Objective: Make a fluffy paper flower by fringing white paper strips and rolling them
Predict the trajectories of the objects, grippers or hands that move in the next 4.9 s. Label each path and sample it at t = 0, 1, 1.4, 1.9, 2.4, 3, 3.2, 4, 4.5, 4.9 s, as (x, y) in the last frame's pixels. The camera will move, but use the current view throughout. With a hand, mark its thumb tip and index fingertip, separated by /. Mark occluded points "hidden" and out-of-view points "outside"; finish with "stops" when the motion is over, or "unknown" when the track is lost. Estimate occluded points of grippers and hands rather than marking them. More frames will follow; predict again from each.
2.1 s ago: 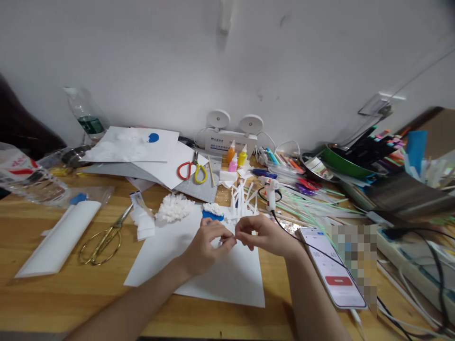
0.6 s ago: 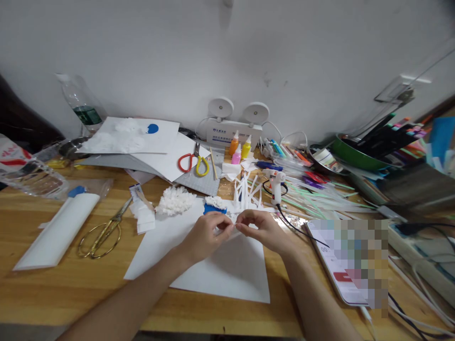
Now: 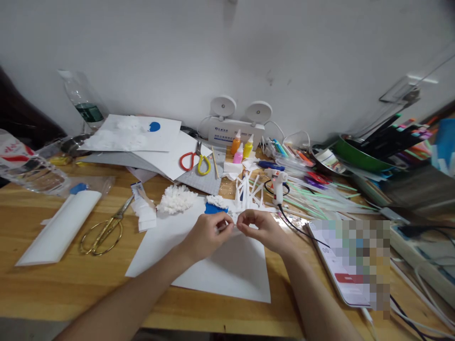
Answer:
white paper strip: (235, 227) (235, 220) (240, 213) (238, 213) (232, 219) (234, 218) (236, 220) (234, 222) stops
left hand: (232, 226)/(234, 228) (234, 226)/(235, 217) (229, 215)/(234, 212) (227, 217)/(230, 218) (228, 217)/(228, 219) (228, 221)/(227, 223) (234, 224)/(235, 217) (233, 221)/(233, 225) (233, 218)/(235, 219) (236, 223)/(236, 226)
right hand: (239, 225)/(238, 228) (242, 218)/(244, 222) (252, 212)/(253, 215) (249, 211)/(246, 205) (238, 232)/(235, 210) (243, 217)/(242, 222) (241, 218)/(242, 226) (239, 218)/(237, 222) (241, 217)/(243, 221) (238, 219)/(239, 225)

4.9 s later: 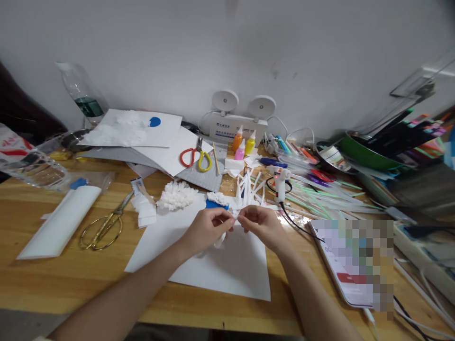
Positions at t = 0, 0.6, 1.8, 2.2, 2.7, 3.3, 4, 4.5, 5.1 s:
left hand: (236, 221)/(236, 224) (231, 221)/(232, 226) (233, 220)/(237, 215) (231, 217)/(234, 213) (230, 215)/(233, 217) (229, 215)/(232, 217) (232, 218)/(236, 215) (233, 218)/(233, 211) (232, 217)/(234, 212)
right hand: (238, 217)/(240, 222) (236, 221)/(238, 224) (235, 214)/(233, 213) (237, 214)/(236, 216) (235, 215)/(236, 218) (233, 217)/(234, 220) (235, 214)/(234, 214) (237, 213)/(237, 215) (239, 211)/(240, 212)

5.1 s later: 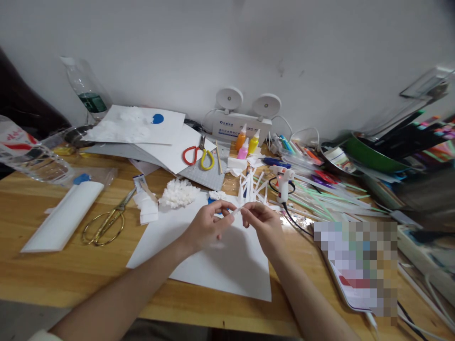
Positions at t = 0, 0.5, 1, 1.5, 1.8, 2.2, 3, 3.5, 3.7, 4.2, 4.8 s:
right hand: (242, 210)/(243, 212) (238, 213)/(238, 215) stops

